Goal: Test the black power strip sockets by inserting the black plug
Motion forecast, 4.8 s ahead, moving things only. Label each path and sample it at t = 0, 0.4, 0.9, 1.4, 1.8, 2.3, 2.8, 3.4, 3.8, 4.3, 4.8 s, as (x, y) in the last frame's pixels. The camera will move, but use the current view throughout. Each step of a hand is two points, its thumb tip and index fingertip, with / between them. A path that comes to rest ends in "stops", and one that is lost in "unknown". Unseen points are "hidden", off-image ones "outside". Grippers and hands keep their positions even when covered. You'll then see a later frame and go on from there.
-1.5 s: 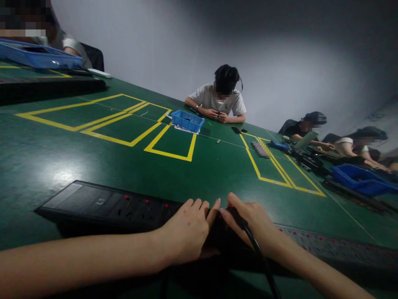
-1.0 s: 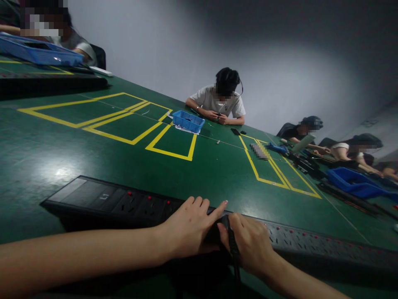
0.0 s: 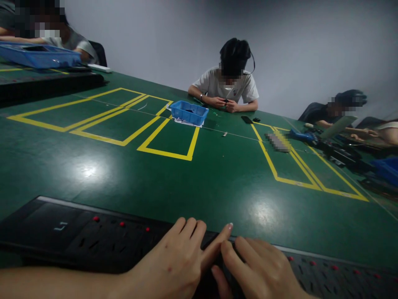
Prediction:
left hand: (202, 262)/(231, 226) (204, 269)/(231, 225) (204, 270)/(231, 226) (208, 271)/(230, 226) (206, 272)/(231, 226) (204, 269)/(231, 226) (205, 274)/(231, 226) (205, 271)/(231, 226) (204, 273)/(230, 227) (205, 276)/(232, 227) (202, 272)/(231, 226)

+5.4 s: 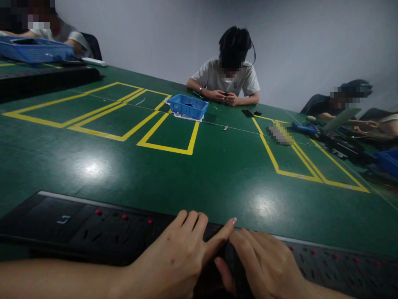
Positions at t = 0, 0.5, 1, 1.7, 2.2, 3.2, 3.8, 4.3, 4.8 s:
left hand: (203, 263)/(234, 219) (205, 261)/(236, 221) (201, 262)/(235, 220) (199, 260)/(235, 218) (200, 268)/(235, 219) (203, 271)/(237, 221) stops
right hand: (229, 254)/(226, 232) (232, 253)/(229, 239) (230, 253)/(227, 237) (228, 254)/(227, 237) (229, 254)/(228, 238) (228, 254)/(228, 241) stops

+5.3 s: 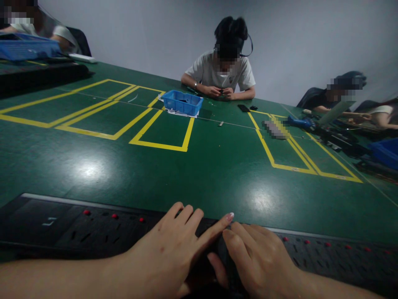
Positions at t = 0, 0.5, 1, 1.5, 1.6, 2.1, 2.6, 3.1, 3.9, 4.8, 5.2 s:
black plug with cord: (226, 250) (227, 250) (226, 250) (225, 251) (225, 251) (226, 253) (227, 249) hidden (198, 264) (228, 253) (230, 252)
left hand: (200, 265)/(229, 214) (199, 263)/(227, 216) (198, 257)/(227, 215) (199, 250)/(230, 216) (200, 249)/(231, 215) (199, 255)/(230, 216) (212, 270)/(229, 213) (211, 285)/(218, 209) (192, 277)/(199, 210) (227, 278)/(234, 216) (215, 260)/(232, 215)

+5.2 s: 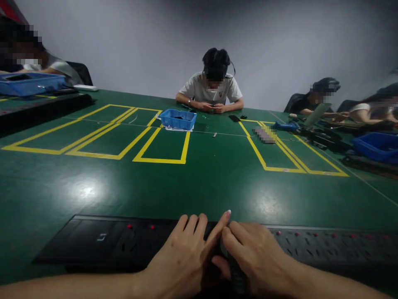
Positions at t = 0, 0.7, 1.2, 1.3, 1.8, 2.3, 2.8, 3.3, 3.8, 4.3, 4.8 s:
left hand: (217, 257)/(227, 214) (205, 244)/(225, 221) (207, 243)/(226, 216) (206, 243)/(226, 217) (205, 250)/(224, 221) (206, 246)/(225, 218) (209, 239)/(226, 212) (210, 239)/(226, 212) (206, 240)/(225, 214) stops
right hand: (221, 256)/(222, 240) (224, 242)/(222, 233) (228, 240)/(221, 231) stops

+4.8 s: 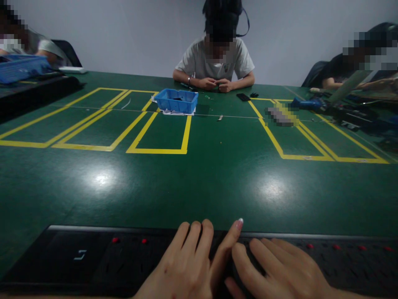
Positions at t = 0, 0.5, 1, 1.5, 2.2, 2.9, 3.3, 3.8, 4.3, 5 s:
right hand: (242, 271)/(233, 246) (245, 274)/(234, 247) (243, 271)/(233, 245) (245, 271)/(233, 246) (248, 270)/(234, 245) (250, 267)/(235, 245) (250, 268)/(235, 245) (250, 268)/(235, 245) (252, 264)/(234, 244) (250, 268)/(234, 244)

